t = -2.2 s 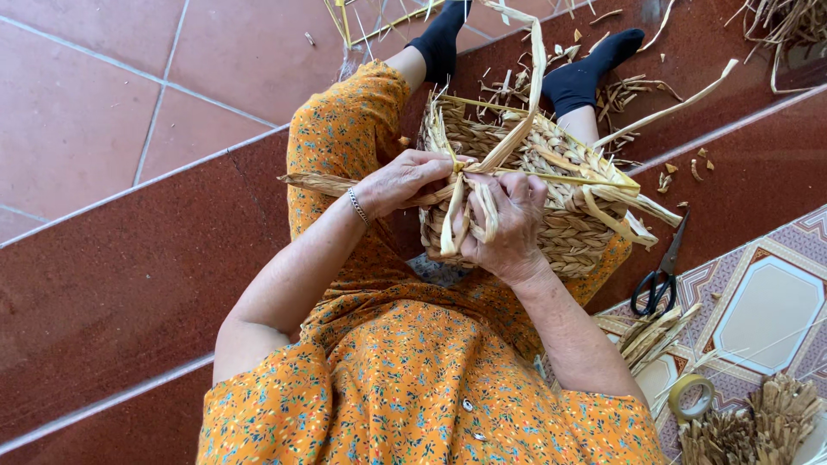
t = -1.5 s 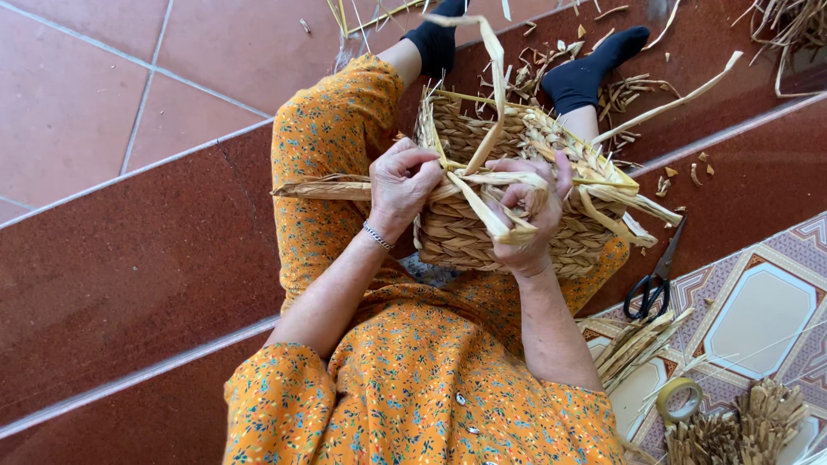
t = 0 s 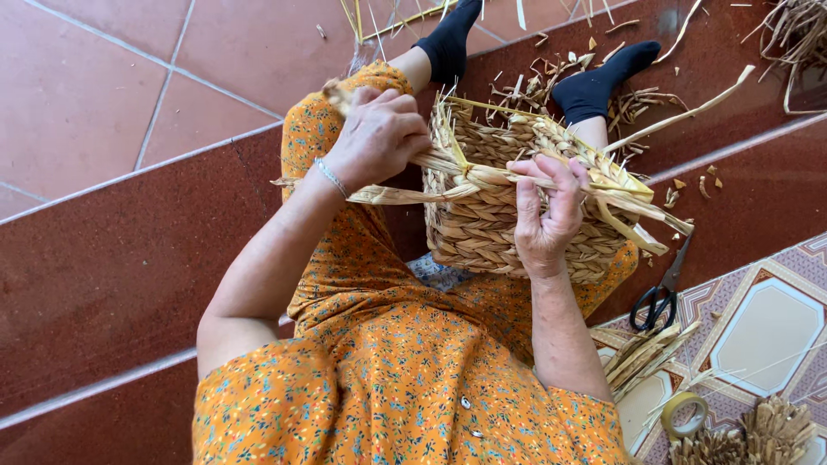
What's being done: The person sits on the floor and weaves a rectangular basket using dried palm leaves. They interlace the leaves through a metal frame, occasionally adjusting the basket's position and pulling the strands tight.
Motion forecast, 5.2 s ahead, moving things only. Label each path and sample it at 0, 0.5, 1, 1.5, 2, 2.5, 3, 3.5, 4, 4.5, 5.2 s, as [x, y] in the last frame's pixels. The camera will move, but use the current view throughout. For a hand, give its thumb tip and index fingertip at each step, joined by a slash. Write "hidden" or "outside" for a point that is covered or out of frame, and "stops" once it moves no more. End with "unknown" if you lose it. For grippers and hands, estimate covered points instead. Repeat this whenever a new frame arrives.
rectangular woven basket: [527, 191] [536, 200] [527, 193] [527, 191] [525, 194] [525, 195] [529, 196] [522, 193] [525, 176] [481, 148] [454, 179]
dried palm leaf weaving strands: [433, 161] [359, 160] [365, 158] [365, 188] [364, 170] [377, 177] [371, 167] [355, 160] [393, 119] [414, 192] [377, 232]
left hand: [427, 144]/[419, 143] [192, 96]/[173, 75] [442, 167]/[428, 156] [420, 176]/[403, 174] [423, 166]/[413, 168] [403, 179]/[396, 173] [440, 207]/[433, 194] [425, 157]/[410, 143] [403, 209]/[402, 194] [376, 159]/[340, 98] [372, 199]/[340, 163]
right hand: [524, 177]/[538, 159] [521, 182]/[534, 160] [500, 170]/[501, 170] [505, 164]/[505, 171] [475, 190]/[500, 181] [500, 183]/[499, 178] [483, 181]/[491, 153] [455, 180]/[475, 172] [548, 144]/[549, 148] [635, 169]/[627, 157] [561, 173]/[558, 156]

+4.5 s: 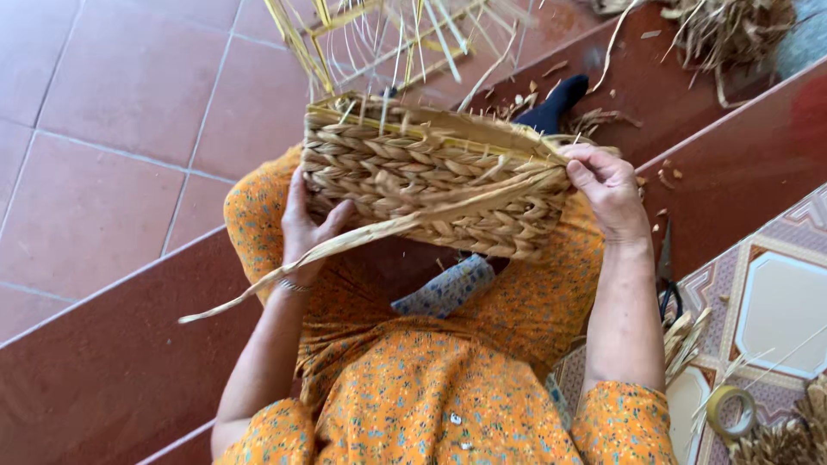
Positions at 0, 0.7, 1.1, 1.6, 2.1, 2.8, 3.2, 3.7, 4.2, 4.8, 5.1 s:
rectangular woven basket: [434, 177] [427, 213] [423, 183] [427, 186] [430, 182] [427, 183] [430, 185] [428, 180] [429, 184] [417, 187] [415, 190]
dried palm leaf weaving strands: [388, 227] [366, 273] [398, 282] [411, 270] [417, 266] [419, 291] [429, 291] [427, 277] [392, 229] [405, 169] [394, 189]
left hand: [349, 205]/[310, 162] [358, 247]/[326, 221] [353, 231]/[335, 200] [488, 215]/[493, 202] [442, 205]/[450, 183] [441, 210]/[440, 209] [453, 243]/[485, 228] [461, 246]/[464, 225] [326, 183]/[314, 191] [451, 220]/[470, 207] [486, 203]/[480, 194]
right hand: [568, 166]/[559, 158] [518, 188]/[511, 174] [517, 194]/[513, 185] [511, 197]/[515, 191] [499, 210]/[504, 195] [515, 191]/[523, 197] [513, 189]/[517, 184] [513, 211]/[506, 195] [507, 203]/[508, 197] [499, 198]/[501, 190] [504, 204]/[507, 193]

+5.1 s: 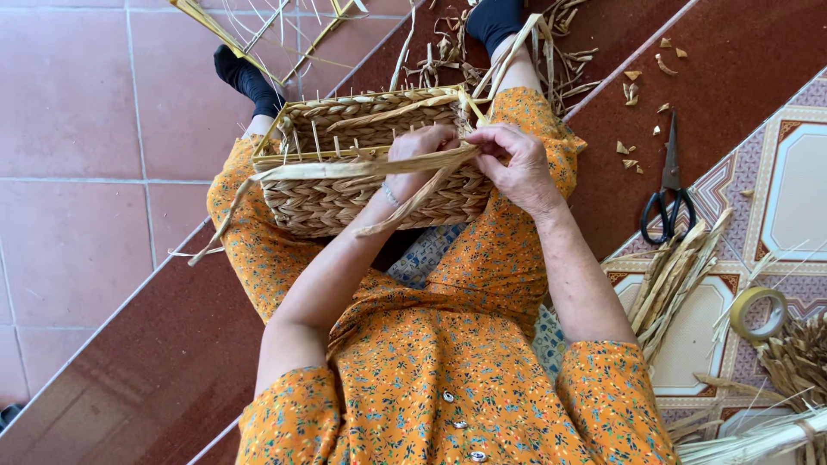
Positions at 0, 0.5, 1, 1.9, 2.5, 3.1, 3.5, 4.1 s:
dried palm leaf weaving strands: [349, 168] [352, 102] [340, 138] [313, 184] [328, 224] [327, 226] [317, 218] [329, 138]
left hand: [460, 150]/[451, 142] [446, 191]/[467, 156] [433, 150]/[446, 132] [409, 173]/[417, 155] [438, 161]/[438, 148] [383, 178]/[383, 169] [383, 182]/[382, 166] [400, 189]/[412, 167]
right hand: [472, 152]/[471, 139] [465, 148]/[465, 143] [468, 150]/[472, 148] [448, 147]/[443, 137] [447, 142]/[449, 138] [434, 132]/[439, 137] [434, 125]/[429, 119] [440, 151]/[438, 143]

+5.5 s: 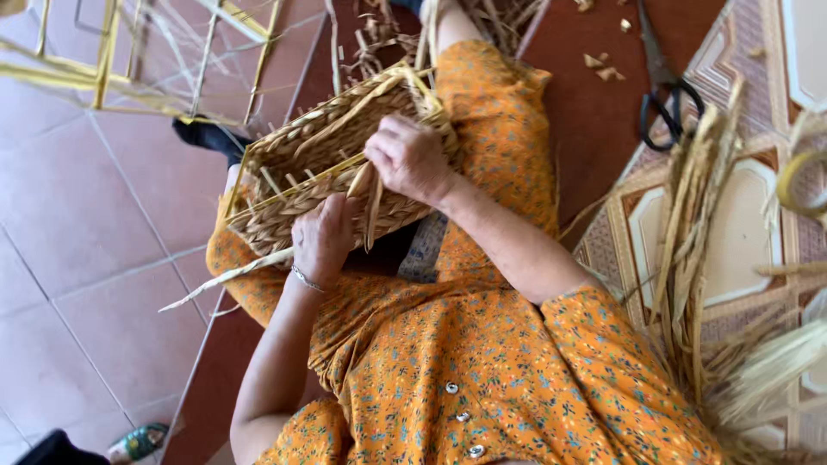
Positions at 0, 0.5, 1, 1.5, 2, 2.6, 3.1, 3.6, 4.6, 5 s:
rectangular woven basket: [339, 161] [330, 173] [327, 184] [335, 178] [334, 175] [339, 170] [347, 168] [339, 177] [355, 172] [345, 173]
dried palm leaf weaving strands: [329, 220] [284, 231] [269, 248] [288, 261] [276, 267] [280, 258] [253, 233] [343, 274] [341, 248] [338, 247]
left hand: [351, 205]/[343, 211] [363, 217]/[346, 206] [333, 186]/[306, 150] [366, 204]/[365, 188] [322, 197]/[319, 201] [360, 225]/[332, 207] [230, 248]/[219, 257] [305, 208]/[297, 189] [345, 164]/[357, 152] [359, 170]/[366, 166]
right hand: [364, 150]/[375, 159] [353, 155]/[342, 156] [363, 167]/[353, 162] [354, 170]/[349, 164] [350, 165]/[359, 164] [353, 158]/[345, 160] [363, 178]/[354, 171] [371, 193]/[364, 188] [373, 199]/[369, 189] [357, 210]/[367, 198]

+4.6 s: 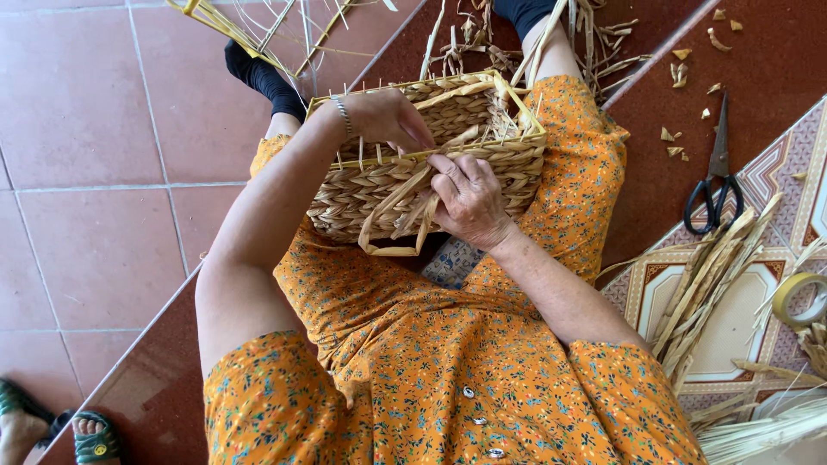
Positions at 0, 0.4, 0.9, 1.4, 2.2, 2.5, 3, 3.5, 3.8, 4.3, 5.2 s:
rectangular woven basket: [424, 158] [416, 156] [412, 154] [412, 158] [416, 155] [415, 160] [407, 150] [402, 151] [410, 152] [413, 151] [422, 145]
dried palm leaf weaving strands: [381, 226] [380, 224] [392, 136] [406, 156] [381, 151] [406, 156] [391, 142] [379, 129] [366, 136] [378, 145] [378, 141]
left hand: [413, 146]/[428, 139] [422, 156]/[428, 155] [331, 93]/[317, 80] [412, 149]/[423, 144] [410, 156]/[423, 154] [415, 157]/[422, 159] [373, 128]/[363, 131] [371, 100]/[356, 97] [359, 107]/[351, 102] [394, 138]/[384, 140] [376, 159]/[377, 142]
right hand: [434, 191]/[439, 181] [421, 197]/[438, 189] [442, 183]/[452, 182] [437, 176]/[423, 156] [417, 183]/[421, 159] [413, 187]/[418, 163] [440, 168]/[439, 136] [406, 161]/[419, 149] [435, 150]/[444, 137] [510, 138]/[531, 110] [522, 113]/[537, 84]

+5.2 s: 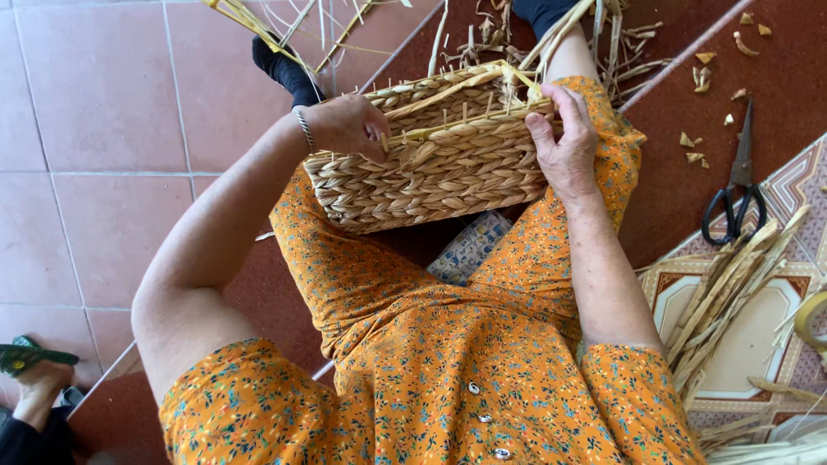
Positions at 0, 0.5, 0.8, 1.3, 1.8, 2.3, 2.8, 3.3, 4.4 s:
rectangular woven basket: [426, 147] [424, 146] [427, 150] [424, 148] [424, 139] [437, 144] [433, 153] [431, 150] [408, 150]
dried palm leaf weaving strands: [384, 142] [381, 137] [368, 136] [399, 142] [399, 166] [390, 173] [330, 179] [330, 179] [318, 163]
left hand: [379, 159]/[381, 143] [374, 149]/[379, 140] [376, 131]/[377, 135] [401, 145]/[391, 152] [373, 213]/[367, 207] [345, 232]/[338, 227] [288, 214]/[258, 170] [349, 202]/[289, 151] [344, 182]/[309, 150]
right hand: [526, 118]/[543, 89] [525, 117]/[541, 87] [523, 117]/[541, 89] [522, 119]/[539, 90] [524, 114]/[539, 84] [544, 115]/[556, 85] [599, 61]/[609, 30] [566, 76]/[574, 71] [486, 161]/[537, 121]

